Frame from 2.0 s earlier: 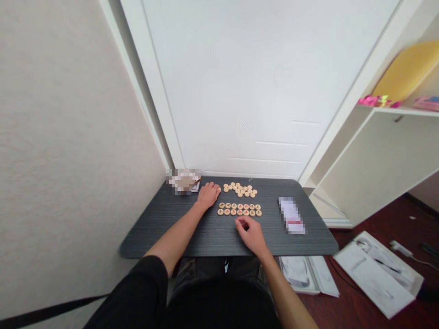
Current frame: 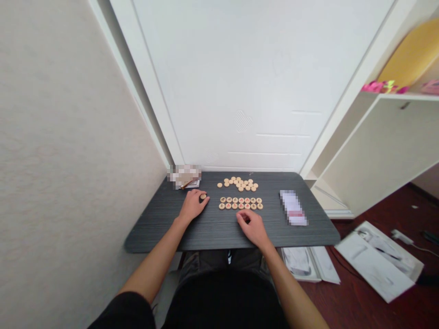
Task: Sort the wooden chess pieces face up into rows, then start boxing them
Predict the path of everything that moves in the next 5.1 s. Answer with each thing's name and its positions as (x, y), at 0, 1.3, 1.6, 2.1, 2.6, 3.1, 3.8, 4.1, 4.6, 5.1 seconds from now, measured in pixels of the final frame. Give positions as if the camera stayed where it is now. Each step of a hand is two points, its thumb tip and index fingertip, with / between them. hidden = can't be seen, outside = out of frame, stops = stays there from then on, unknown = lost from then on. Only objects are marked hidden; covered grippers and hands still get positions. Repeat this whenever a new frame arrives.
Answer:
round wooden chess piece: (203, 196) (231, 214) (232, 215) (235, 215) (237, 213) (236, 212) (249, 203) (258, 192) stops
left hand: (208, 197)/(207, 194) (236, 216)/(235, 210) (236, 218)/(236, 211) (236, 219)/(238, 212) (235, 216)/(237, 212) (235, 215)/(237, 210) (235, 217)/(237, 213) stops
right hand: (240, 216)/(237, 217) (238, 217)/(233, 214) (238, 217)/(233, 216) (240, 218)/(235, 213) (238, 217)/(237, 212) (240, 215)/(235, 210) (254, 204)/(253, 200) (262, 189)/(262, 189) (260, 192)/(260, 193) (260, 192)/(261, 194)

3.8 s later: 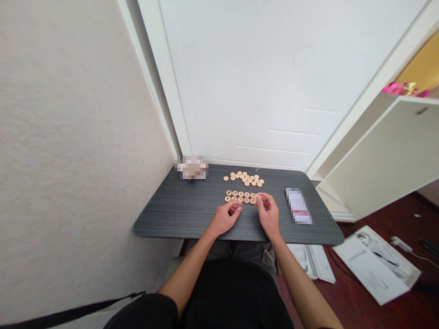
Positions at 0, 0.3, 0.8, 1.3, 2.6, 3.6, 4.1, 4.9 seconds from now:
round wooden chess piece: (258, 196) (266, 186) stops
round wooden chess piece: (226, 178) (226, 178) (226, 178) (226, 178) (224, 181) (245, 209) stops
left hand: (242, 209)/(243, 205) (241, 210)/(243, 209) (242, 210)/(244, 209) (241, 209)/(242, 208) (225, 183)/(226, 178) (248, 212)/(247, 207) (247, 211)/(248, 210) (244, 208)/(245, 206)
right hand: (261, 198)/(259, 194) (268, 184)/(268, 184) (266, 187)/(266, 189) (266, 187)/(266, 189) (272, 185)/(269, 187) (248, 215)/(243, 209) stops

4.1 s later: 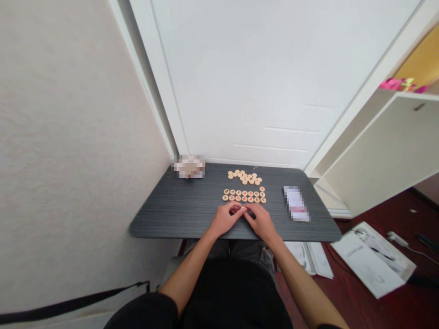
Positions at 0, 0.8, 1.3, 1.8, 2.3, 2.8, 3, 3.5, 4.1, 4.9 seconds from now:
round wooden chess piece: (243, 208) (242, 208) (243, 209) (246, 211) (243, 209) (223, 190) (223, 182) (228, 185) hidden hidden
left hand: (244, 210)/(245, 209) (242, 208)/(243, 205) (243, 209)/(244, 207) (245, 212)/(246, 210) (244, 211)/(243, 210) (223, 192)/(222, 187) (224, 182)/(224, 179) (229, 184)/(228, 183) (233, 180)/(233, 179) (247, 183)/(246, 180)

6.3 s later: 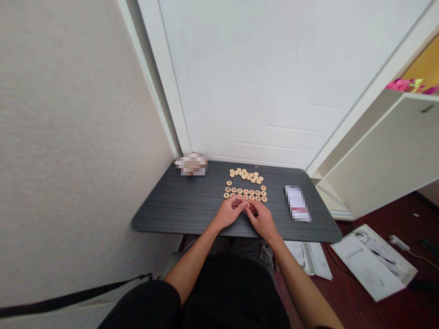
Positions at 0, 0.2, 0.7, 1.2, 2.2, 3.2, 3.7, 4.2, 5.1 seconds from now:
round wooden chess piece: (247, 204) (246, 204) (246, 202) (246, 201) (255, 184) (233, 182) stops
right hand: (247, 210)/(245, 203) (247, 210)/(245, 202) (249, 210)/(245, 200) (249, 209)/(245, 198) (255, 184)/(255, 182) (238, 183)/(229, 182) (237, 185)/(229, 184) (238, 186)/(230, 185) (259, 182)/(260, 180)

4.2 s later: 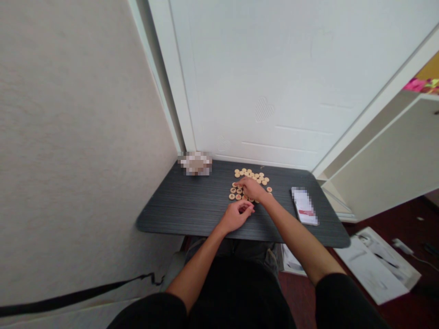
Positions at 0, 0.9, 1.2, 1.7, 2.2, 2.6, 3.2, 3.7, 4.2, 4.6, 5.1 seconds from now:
round wooden chess piece: (259, 180) (259, 180) (259, 180) (259, 180) (258, 181) (256, 182) (257, 185) (255, 206) stops
right hand: (243, 186)/(235, 185) (264, 183)/(265, 181) (264, 183)/(265, 180) (261, 180)/(262, 179) (259, 182)/(258, 181) (257, 183)/(256, 181) (258, 187)/(254, 183) (256, 208)/(252, 203) (257, 208)/(253, 204) (256, 208)/(253, 203) (254, 211)/(252, 203)

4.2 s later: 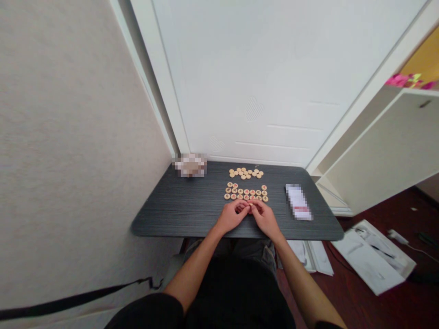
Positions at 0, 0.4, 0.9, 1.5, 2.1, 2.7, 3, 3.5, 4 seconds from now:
round wooden chess piece: (250, 206) (249, 205) (250, 206) (250, 204) (246, 173) (239, 179) (238, 183) stops
left hand: (250, 209)/(250, 207) (249, 207)/(249, 206) (248, 207)/(248, 205) (249, 204)/(250, 203) (230, 177)/(230, 176) (232, 181)/(232, 181) (232, 181)/(232, 181) (230, 179)/(232, 179) (230, 178)/(232, 179)
right hand: (251, 206)/(247, 203) (250, 207)/(247, 202) (248, 210)/(247, 202) (249, 207)/(247, 201) (246, 173)/(244, 172) (239, 179)/(239, 179) (239, 182)/(239, 183) stops

